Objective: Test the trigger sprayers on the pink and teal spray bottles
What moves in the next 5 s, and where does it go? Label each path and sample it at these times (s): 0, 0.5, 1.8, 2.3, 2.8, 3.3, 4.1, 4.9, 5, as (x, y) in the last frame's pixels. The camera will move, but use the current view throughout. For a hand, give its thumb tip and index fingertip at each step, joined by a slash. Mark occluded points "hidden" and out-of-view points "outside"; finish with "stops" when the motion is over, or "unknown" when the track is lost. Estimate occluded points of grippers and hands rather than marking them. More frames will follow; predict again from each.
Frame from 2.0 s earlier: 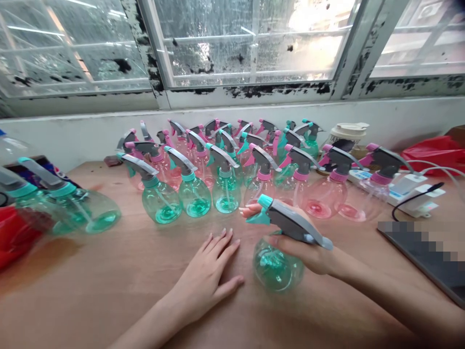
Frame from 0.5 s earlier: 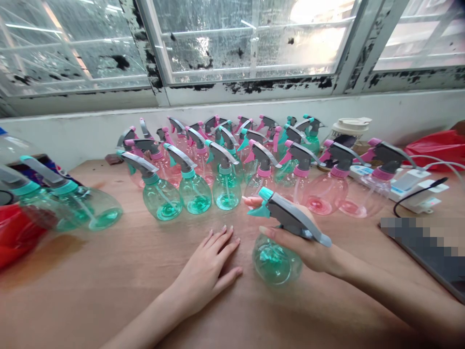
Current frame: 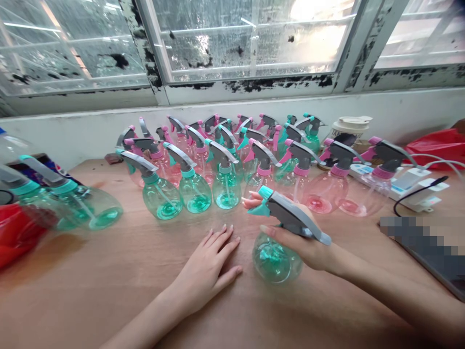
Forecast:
teal spray bottle with grey trigger head: (280, 240) (281, 244) (282, 243) (283, 244) (282, 242) (283, 242) (290, 248) (231, 270) (199, 276)
right hand: (265, 229)/(250, 204) (270, 234)/(258, 223) (271, 234)/(249, 210) (269, 235)/(266, 231) (271, 230)/(249, 206) (271, 231)/(251, 204) (264, 232)/(266, 225) (198, 260)/(200, 238) (161, 265)/(163, 243)

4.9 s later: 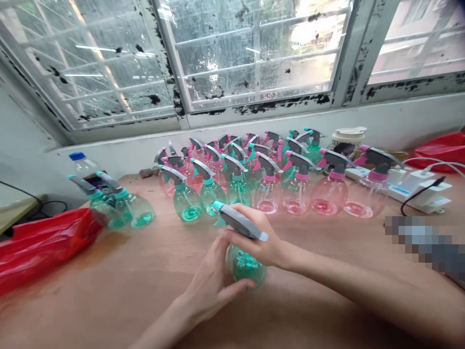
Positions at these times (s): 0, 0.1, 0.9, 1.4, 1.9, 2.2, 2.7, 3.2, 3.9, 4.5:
teal spray bottle with grey trigger head: (245, 249) (222, 253) (148, 221) (157, 207) (158, 200) stops
teal spray bottle with grey trigger head: (185, 197) (185, 197) (185, 201) (191, 201) (192, 215) (204, 240) (260, 253) (285, 247) (285, 234) (288, 236)
left hand: (251, 279)/(237, 231) (233, 274)/(216, 233) (154, 230)/(143, 214) (158, 215)/(149, 201) (154, 226)/(142, 213) (195, 272)/(188, 232) (265, 296)/(254, 241) (292, 290)/(277, 229) unknown
right hand: (222, 234)/(222, 222) (197, 238)/(198, 225) (161, 184)/(173, 178) (171, 183)/(182, 183) (168, 196)/(180, 197) (178, 219)/(191, 222) (271, 287)/(252, 217) (273, 227)/(263, 213) (268, 213)/(267, 210) (270, 217)/(262, 205)

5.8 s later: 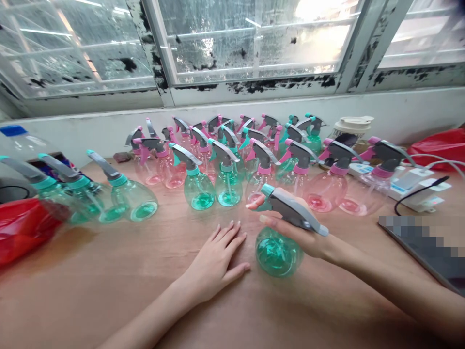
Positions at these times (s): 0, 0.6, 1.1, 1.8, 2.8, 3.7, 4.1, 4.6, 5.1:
right hand: (261, 221)/(257, 209) (261, 224)/(255, 207) (262, 223)/(254, 206) (259, 224)/(256, 216) (263, 226)/(255, 210) (264, 223)/(274, 230) (264, 229)/(253, 208) (266, 229)/(256, 208) (262, 227)/(261, 223)

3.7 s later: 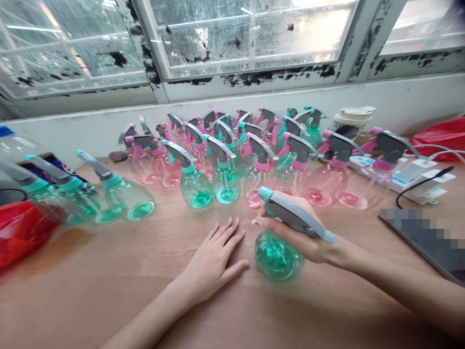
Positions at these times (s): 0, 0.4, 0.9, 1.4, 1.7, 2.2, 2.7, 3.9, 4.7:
teal spray bottle with grey trigger head: (281, 241) (280, 241) (280, 241) (281, 241) (283, 242) (280, 239) (233, 248) (161, 195) (160, 187)
teal spray bottle with grey trigger head: (194, 179) (194, 179) (194, 179) (194, 179) (194, 179) (194, 179) (194, 179) (191, 182) (197, 202)
left hand: (248, 264)/(245, 233) (248, 264)/(246, 233) (248, 264)/(247, 234) (248, 264)/(246, 233) (249, 264)/(246, 233) (249, 265)/(247, 234) (233, 286)/(222, 224) (170, 201)/(151, 186) (163, 206)/(141, 190)
right hand: (260, 221)/(271, 229) (260, 227)/(250, 206) (263, 228)/(252, 206) (258, 225)/(258, 221) (260, 223)/(267, 228) (260, 227)/(250, 203) (202, 233)/(205, 211) (166, 162)/(186, 152) (180, 176)/(191, 178)

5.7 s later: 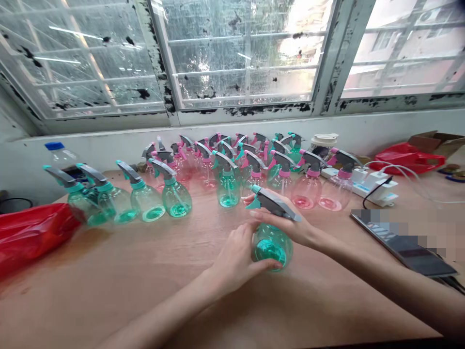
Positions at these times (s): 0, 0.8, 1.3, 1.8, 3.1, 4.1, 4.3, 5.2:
teal spray bottle with grey trigger head: (272, 234) (265, 225) stops
left hand: (281, 267)/(266, 220) (243, 260)/(242, 228) stops
right hand: (254, 216)/(248, 203) (248, 207)/(243, 200) (248, 206)/(255, 209) (249, 206)/(244, 199) (249, 207)/(253, 210) (250, 206)/(242, 198) stops

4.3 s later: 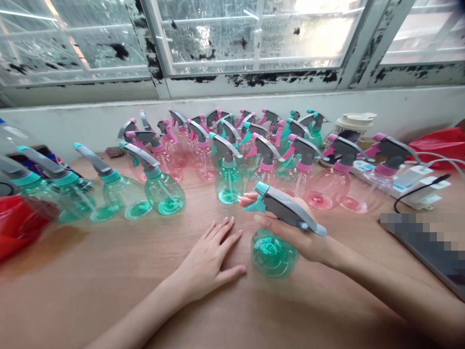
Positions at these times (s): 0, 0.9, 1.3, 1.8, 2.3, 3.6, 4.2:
right hand: (259, 219)/(247, 207) (259, 225)/(248, 205) (258, 223)/(245, 205) (260, 223)/(248, 213) (259, 223)/(256, 219) (259, 223)/(247, 205) (258, 223)/(262, 223)

